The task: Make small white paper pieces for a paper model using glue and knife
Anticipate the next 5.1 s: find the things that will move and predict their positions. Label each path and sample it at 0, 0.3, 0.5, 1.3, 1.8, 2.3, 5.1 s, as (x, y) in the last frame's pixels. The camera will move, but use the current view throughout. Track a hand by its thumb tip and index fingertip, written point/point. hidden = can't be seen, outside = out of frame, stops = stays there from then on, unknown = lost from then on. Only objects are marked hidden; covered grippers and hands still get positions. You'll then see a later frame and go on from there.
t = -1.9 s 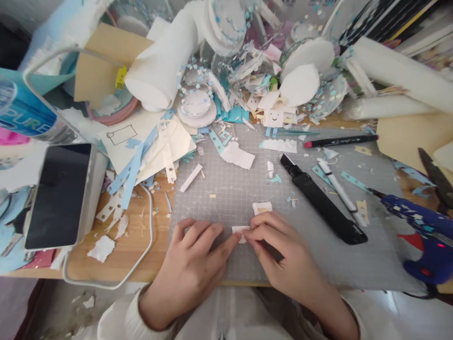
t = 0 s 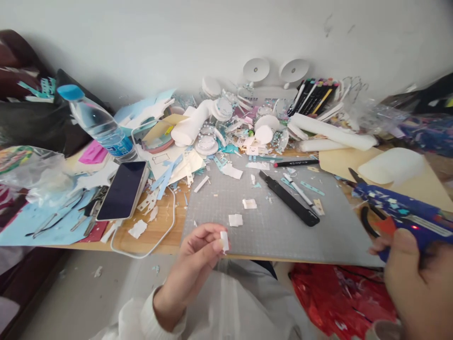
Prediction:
blue hot glue gun: (414, 217) (348, 257) (323, 261) (321, 269) (339, 274) (377, 215) (354, 210)
small folded white paper piece: (225, 241) (232, 245) (232, 250) (233, 251) (230, 245) hidden hidden
left hand: (223, 241)/(224, 236) (230, 245)/(230, 238) (231, 251)/(231, 243) (231, 254)/(231, 246) (228, 245)/(228, 237) (229, 221)/(234, 216) (185, 216)/(186, 223)
right hand: (384, 234)/(384, 240) (314, 258)/(329, 275) (304, 267)/(305, 273) (303, 275)/(304, 269) (310, 275)/(318, 275) (351, 223)/(382, 220) unknown

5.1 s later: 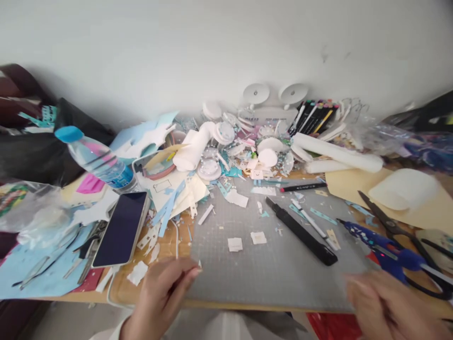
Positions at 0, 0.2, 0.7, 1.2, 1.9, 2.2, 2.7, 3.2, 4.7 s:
black utility knife: (303, 234) (303, 234) (303, 234) (303, 234) (303, 234) (303, 234) (303, 234) (303, 234) (314, 272)
narrow white paper stick: (205, 214) (205, 214) (206, 213) (221, 214) (222, 200) stops
light blue paper strip: (168, 210) (168, 210) (168, 210) (168, 210) (175, 194) (168, 206) (170, 201) (254, 236) (242, 262)
left hand: (193, 267)/(195, 276) (184, 257)/(182, 276) (198, 220)/(204, 220) (215, 214)/(219, 212) (168, 208)/(170, 210) (168, 200)/(167, 201) (166, 203)/(164, 194) (243, 248)/(244, 251) (224, 284)/(231, 260)

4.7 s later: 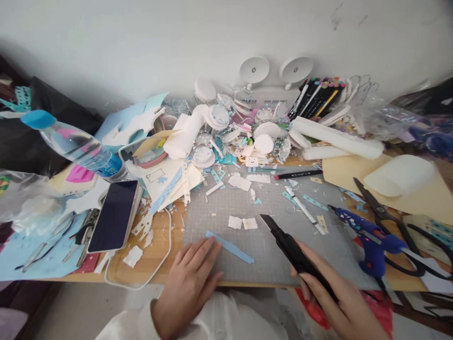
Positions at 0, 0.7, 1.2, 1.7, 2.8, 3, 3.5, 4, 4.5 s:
black utility knife: (297, 257) (284, 281) (235, 256) (230, 252) (246, 261) (247, 262) (251, 266) (259, 277) (276, 291)
light blue paper strip: (231, 247) (234, 258) (228, 252) (227, 250) (228, 249) (228, 249) (229, 248) (231, 251) (236, 256)
left hand: (214, 267)/(221, 245) (228, 279)/(228, 248) (224, 273)/(223, 245) (223, 271)/(222, 245) (228, 275)/(221, 243) (227, 274)/(220, 241) (226, 270)/(220, 242) (221, 266)/(222, 241) (224, 269)/(225, 241)
right hand: (303, 273)/(292, 241) (297, 300)/(288, 259) (257, 277)/(239, 248) (252, 273)/(235, 248) (278, 292)/(243, 257) (275, 293)/(243, 260) (278, 293)/(246, 262) (288, 306)/(251, 269) (308, 322)/(264, 281)

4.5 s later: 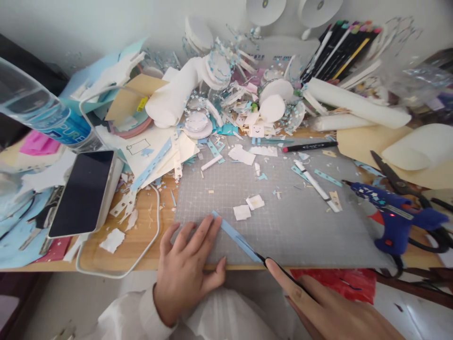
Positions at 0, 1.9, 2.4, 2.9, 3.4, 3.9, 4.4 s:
black utility knife: (287, 276) (299, 191) stops
white paper square: (242, 212) (242, 212) (242, 212) (242, 212) (244, 195) (247, 189) (247, 189)
light blue paper strip: (237, 237) (222, 229) (238, 277) (231, 247) (200, 234) (197, 243) (242, 251)
light blue paper offcut: hidden hidden (250, 298) (292, 228) (266, 201) (298, 216) hidden
left hand: (221, 253)/(223, 221) (228, 235)/(227, 230) (239, 256)/(239, 257) (211, 235)/(215, 233) (181, 232)/(185, 227) (183, 238)/(193, 235) (245, 253)/(257, 241)

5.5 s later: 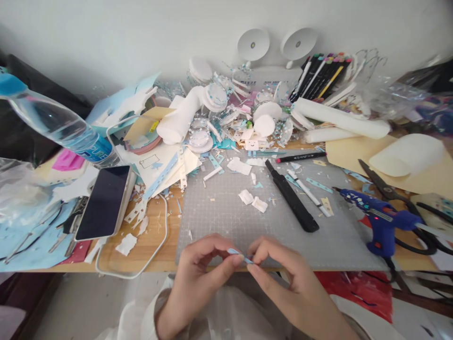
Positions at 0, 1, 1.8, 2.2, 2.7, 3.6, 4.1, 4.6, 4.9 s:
light blue paper strip: (241, 257) (240, 253) (244, 248) (242, 242) (236, 237) (236, 239) (240, 236) stops
left hand: (242, 255)/(239, 262) (225, 247)/(225, 253) (237, 249)/(241, 252) (228, 242)/(229, 253) (214, 241)/(217, 242) (212, 245)/(221, 244) (233, 269)/(236, 245) (228, 272)/(232, 248) (225, 270)/(234, 252)
right hand: (251, 262)/(259, 275) (253, 253)/(254, 262) (254, 245)/(253, 254) (256, 237)/(255, 244) (253, 231)/(253, 239) (254, 233)/(251, 232) (255, 234)/(251, 233) (258, 230)/(256, 235) (258, 227)/(257, 222)

